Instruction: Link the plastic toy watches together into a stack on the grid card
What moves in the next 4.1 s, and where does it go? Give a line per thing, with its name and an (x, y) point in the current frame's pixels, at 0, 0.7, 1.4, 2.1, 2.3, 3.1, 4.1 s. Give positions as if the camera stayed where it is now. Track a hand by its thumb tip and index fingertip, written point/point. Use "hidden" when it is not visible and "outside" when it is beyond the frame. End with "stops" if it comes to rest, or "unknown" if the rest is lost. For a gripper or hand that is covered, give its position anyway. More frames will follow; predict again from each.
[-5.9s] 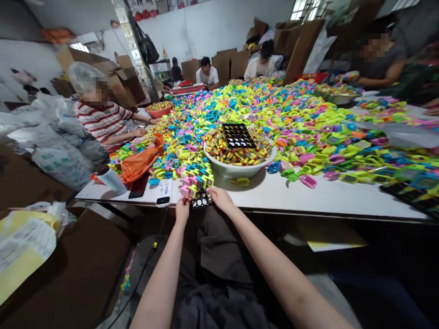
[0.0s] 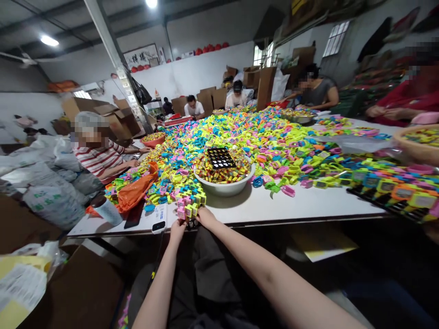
left hand: (187, 221)/(187, 219) (199, 197)/(199, 189) (196, 195)/(195, 187) unknown
right hand: (196, 216)/(196, 216) (203, 214)/(201, 216) (215, 211)/(212, 212) (225, 208)/(223, 204) (225, 207)/(223, 204) (224, 208)/(223, 205) (210, 267)/(201, 243)

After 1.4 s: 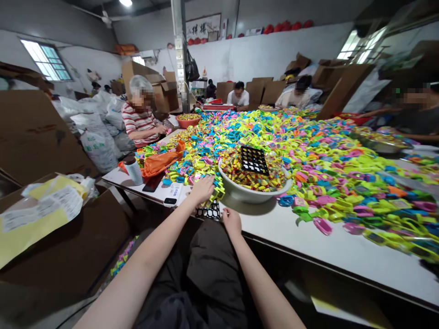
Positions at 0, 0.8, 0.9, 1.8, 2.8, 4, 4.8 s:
blue toy watch: hidden hidden hidden hidden (196, 251) (222, 233) (224, 207)
pink toy watch: hidden hidden hidden hidden (199, 241) (181, 220) (191, 209)
right hand: (227, 210)/(223, 209) (239, 211)/(238, 206) (239, 210)/(238, 206) (238, 211)/(237, 207) (206, 258)/(205, 234) (214, 239)/(208, 235) (214, 206)/(214, 206)

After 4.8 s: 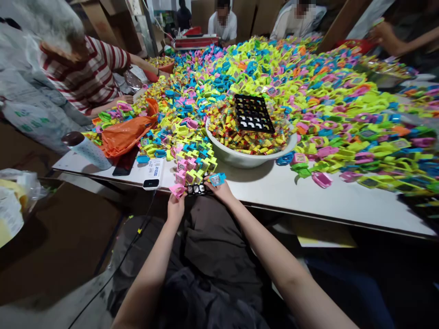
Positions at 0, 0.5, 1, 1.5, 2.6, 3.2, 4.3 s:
blue toy watch: (217, 180) (212, 178) (209, 177) (206, 174) stops

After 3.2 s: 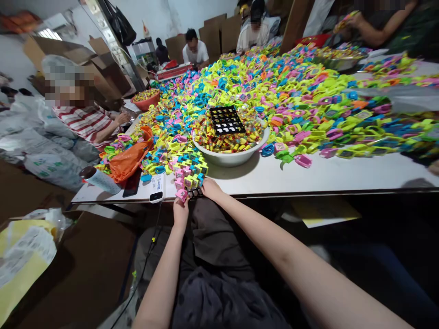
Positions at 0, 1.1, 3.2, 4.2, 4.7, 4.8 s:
left hand: (188, 197)/(187, 195) (189, 197)/(188, 196) (191, 191)/(192, 188) stops
right hand: (201, 185)/(201, 185) (201, 185)/(201, 185) (212, 173)/(207, 172) (201, 186)/(200, 185) stops

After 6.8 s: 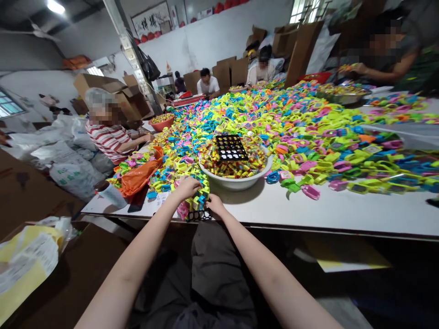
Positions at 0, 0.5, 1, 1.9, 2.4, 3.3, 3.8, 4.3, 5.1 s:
left hand: (200, 187)/(202, 189) (175, 200)/(174, 196) (188, 198)/(188, 199) (187, 200)/(186, 200) unknown
right hand: (204, 202)/(203, 200) (204, 203)/(202, 201) (200, 203)/(199, 200) (199, 203)/(198, 198) (200, 203)/(199, 198) (212, 205)/(210, 199) (215, 205)/(210, 206) (215, 205)/(211, 206) (202, 215)/(194, 198)

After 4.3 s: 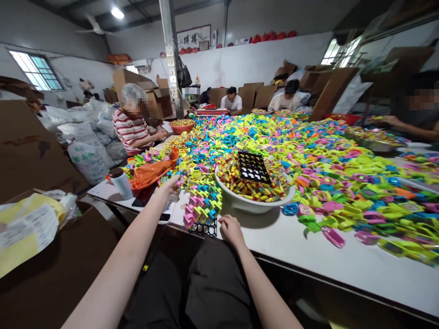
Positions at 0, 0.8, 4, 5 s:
pink toy watch: hidden (185, 221) (217, 280) (170, 263)
yellow toy watch: hidden (198, 229) (217, 303) (236, 223)
left hand: (182, 176)/(181, 179) (183, 217)/(191, 218) (180, 299)/(182, 277) (171, 271)/(164, 268)
right hand: (224, 222)/(219, 222) (217, 231)/(213, 211) (217, 296)/(207, 285) (223, 226)/(222, 220)

